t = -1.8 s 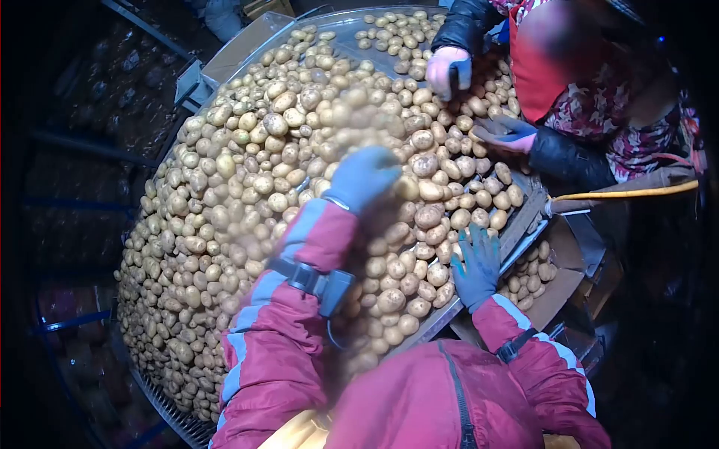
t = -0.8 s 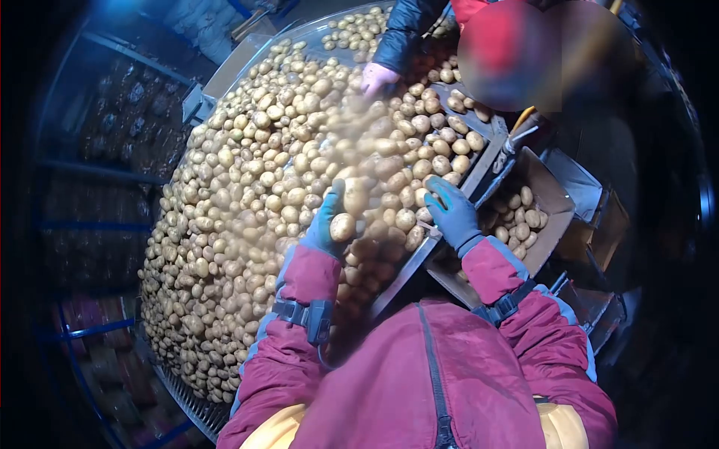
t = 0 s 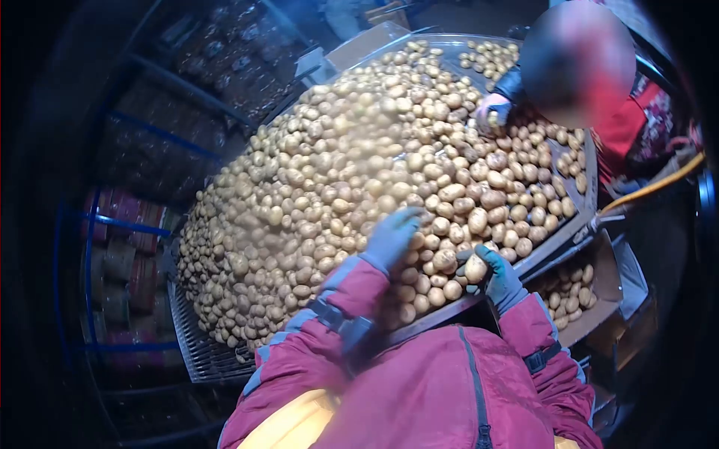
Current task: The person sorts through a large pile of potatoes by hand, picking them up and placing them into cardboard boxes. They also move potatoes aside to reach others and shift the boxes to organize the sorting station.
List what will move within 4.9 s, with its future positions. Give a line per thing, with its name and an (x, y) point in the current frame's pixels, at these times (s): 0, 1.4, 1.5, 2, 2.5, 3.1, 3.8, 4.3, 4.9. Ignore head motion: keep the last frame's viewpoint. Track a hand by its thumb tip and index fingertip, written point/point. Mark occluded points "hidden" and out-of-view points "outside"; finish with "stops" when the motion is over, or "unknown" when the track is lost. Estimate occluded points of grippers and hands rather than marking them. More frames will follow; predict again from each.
oval yellow potato: (475, 268) (506, 288) (518, 306) hidden hidden hidden hidden hidden hidden
left hand: (415, 222)/(417, 213) (499, 253)/(505, 242) (516, 279)/(520, 262) (435, 243)/(435, 226) (317, 228)/(310, 215) (367, 209)/(353, 188) (293, 186)/(279, 189) (366, 187)/(363, 173) (283, 166)/(274, 158)
right hand: (481, 248)/(464, 256) (505, 259)/(491, 257) (516, 277)/(501, 275) (556, 291)/(551, 285) (472, 250)/(465, 253) (435, 225)/(431, 229) (438, 217)/(434, 221) (434, 214)/(429, 216) (435, 210)/(430, 215)

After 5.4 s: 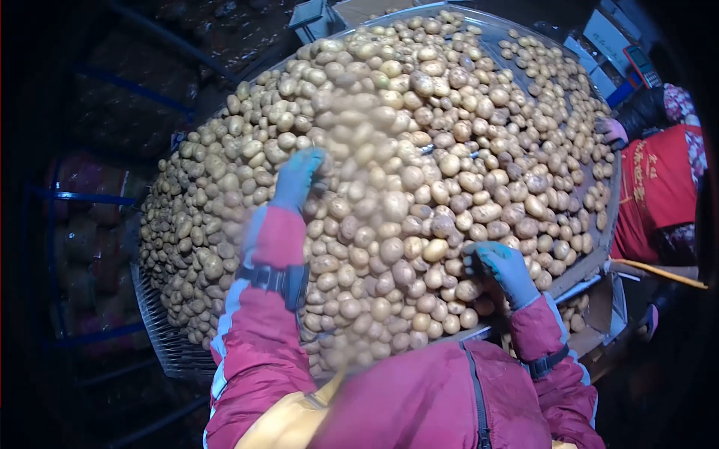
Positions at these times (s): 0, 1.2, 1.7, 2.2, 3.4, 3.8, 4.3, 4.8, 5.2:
pale potato: hidden (515, 315) (542, 326) (581, 369) hidden hidden hidden hidden hidden
greenish yellow potato: hidden hidden hidden hidden hidden hidden hidden (408, 85) (423, 111)
left hand: (321, 154)/(324, 154) (516, 299)/(512, 297) (512, 313)/(516, 311) (391, 310)/(388, 302) (380, 218)/(375, 205) (406, 143)/(397, 128) (439, 137)/(431, 116) (409, 99)/(401, 87) (424, 120)/(417, 103)
right hand: (480, 253)/(470, 249) (507, 327)/(520, 281) (535, 342)/(543, 305) (593, 367)/(584, 360) (544, 295)/(530, 287) (520, 272)/(506, 265) (513, 252)/(497, 246) (504, 249)/(487, 256) (498, 260)/(483, 256)

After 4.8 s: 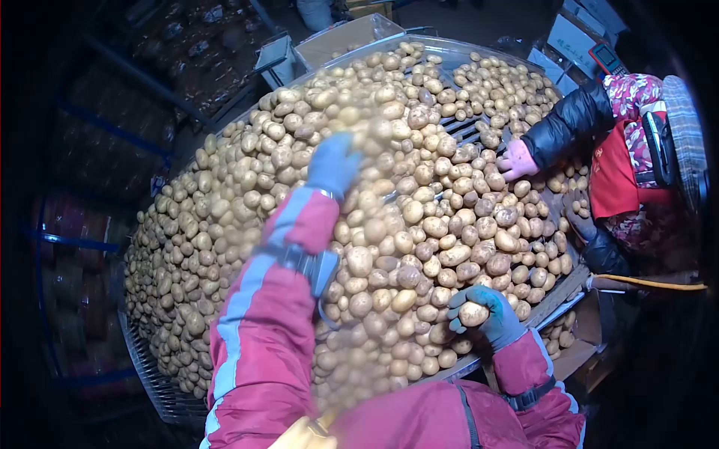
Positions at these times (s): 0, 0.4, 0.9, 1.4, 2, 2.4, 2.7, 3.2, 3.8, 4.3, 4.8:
round speckled tan potato: (473, 313) (470, 326) (479, 350) (510, 394) (580, 401) (555, 383) (541, 382) hidden hidden hidden hidden
greenish yellow potato: (358, 140) (376, 166) (472, 314) (533, 381) (618, 388) hidden hidden hidden hidden hidden hidden
large oval tan potato: hidden hidden hidden hidden hidden hidden hidden hidden (393, 141) (486, 300) (551, 393)
left hand: (363, 152)/(355, 138) (380, 172)/(374, 153) (466, 273)/(469, 294) (517, 348)/(491, 366) (535, 364)/(520, 370) (545, 389)/(548, 367) (519, 384)/(522, 368) (397, 216)/(397, 206) (385, 131)/(389, 125) (484, 319)/(488, 274) (514, 353)/(514, 337)
right hand: (471, 295)/(455, 303) (464, 308)/(449, 305) (468, 328)/(471, 290) (511, 377)/(504, 361) (604, 389)/(592, 377) (572, 373)/(559, 358) (545, 372)/(538, 363) (519, 328)/(503, 332) (515, 313)/(495, 322) (519, 326)/(494, 316) (560, 382)/(555, 376)

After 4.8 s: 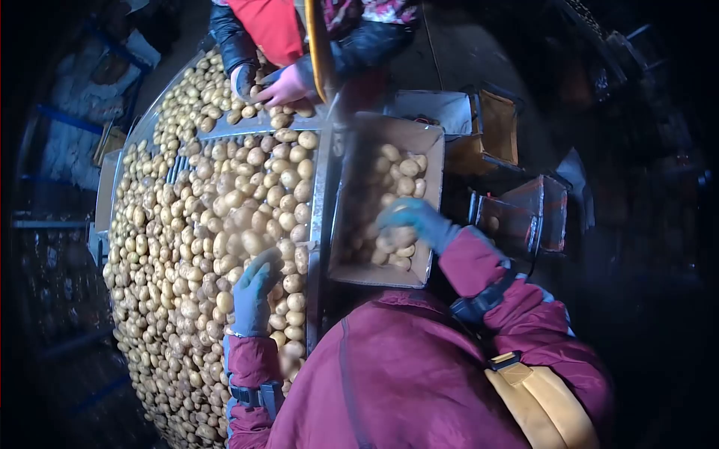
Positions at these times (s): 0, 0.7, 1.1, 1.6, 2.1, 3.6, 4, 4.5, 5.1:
small greenish potato: hidden hidden hidden hidden hidden (297, 244) (296, 248) (293, 251) (349, 243)
smooth pale yellow potato: hidden hidden hidden hidden hidden hidden (164, 247) (168, 252) (325, 240)
left hand: (265, 267)/(271, 252) (212, 277)/(209, 264) (186, 270)/(176, 266) (136, 255)/(126, 250) (154, 255)/(149, 247) (143, 248)/(139, 232) (153, 252)/(150, 240) (172, 251)/(162, 235) (309, 246)/(304, 220)
right hand: (391, 218)/(383, 219) (286, 229)/(288, 238) (262, 204)/(268, 218) (276, 191)/(282, 207) (275, 192)/(281, 206) (270, 245)/(263, 248) (266, 253)/(256, 249) (269, 243)/(257, 245) (320, 214)/(308, 227)

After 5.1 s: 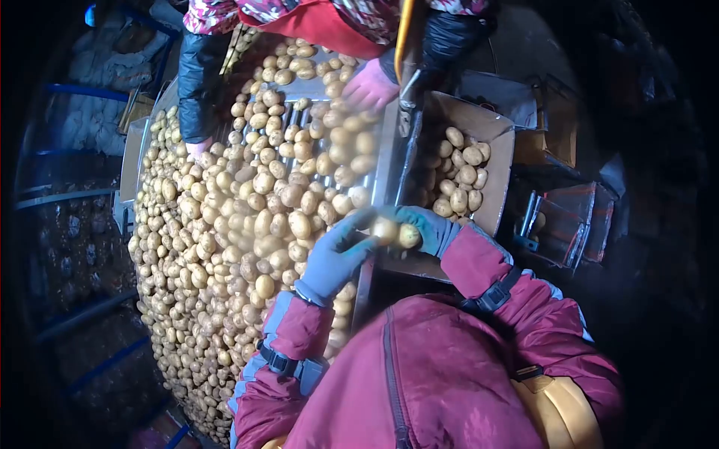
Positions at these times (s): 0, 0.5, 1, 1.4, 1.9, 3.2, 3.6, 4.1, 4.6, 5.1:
small greenish potato: (409, 236) (451, 235) (559, 238) (548, 243) (528, 229) (637, 185) (591, 152) hidden hidden hidden
smooth pale yellow potato: (384, 231) (430, 224) (556, 220) (545, 224) (520, 209) (639, 163) (591, 137) hidden hidden hidden
left hand: (374, 244)/(368, 213) (382, 249)/(368, 215) (387, 248)/(369, 217) (386, 248)/(368, 217) (384, 247)/(367, 216) (385, 249)/(368, 217) (379, 248)/(362, 219) (359, 252)/(340, 223) (191, 239)/(180, 232) (178, 213)/(179, 203)
right hand: (387, 207)/(370, 219) (452, 208)/(427, 219) (569, 214)/(553, 214) (564, 220)/(546, 216) (549, 205)/(529, 200) (653, 162)/(641, 153) (632, 147)/(623, 136) (371, 205)/(362, 220) (354, 194)/(356, 209) (347, 188)/(354, 207)

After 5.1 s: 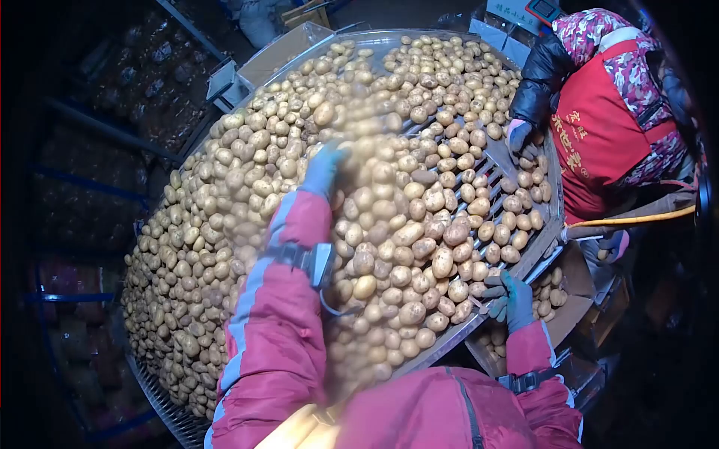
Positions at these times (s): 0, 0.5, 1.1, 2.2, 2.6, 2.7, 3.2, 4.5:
large pale yellow potato: (346, 153) (419, 254) (541, 354) hidden hidden hidden hidden hidden
left hand: (347, 151)/(347, 140) (404, 230)/(434, 228) (513, 317)/(511, 297) (488, 321)/(496, 290) (377, 287)/(351, 247) (381, 282)/(350, 239) (443, 211)/(421, 167) (363, 195)/(359, 180)
right hand: (507, 269)/(490, 283) (504, 284)/(486, 285) (555, 337)/(536, 337) (571, 309)/(559, 301) (520, 249)/(524, 235) (509, 249)/(517, 233) stops

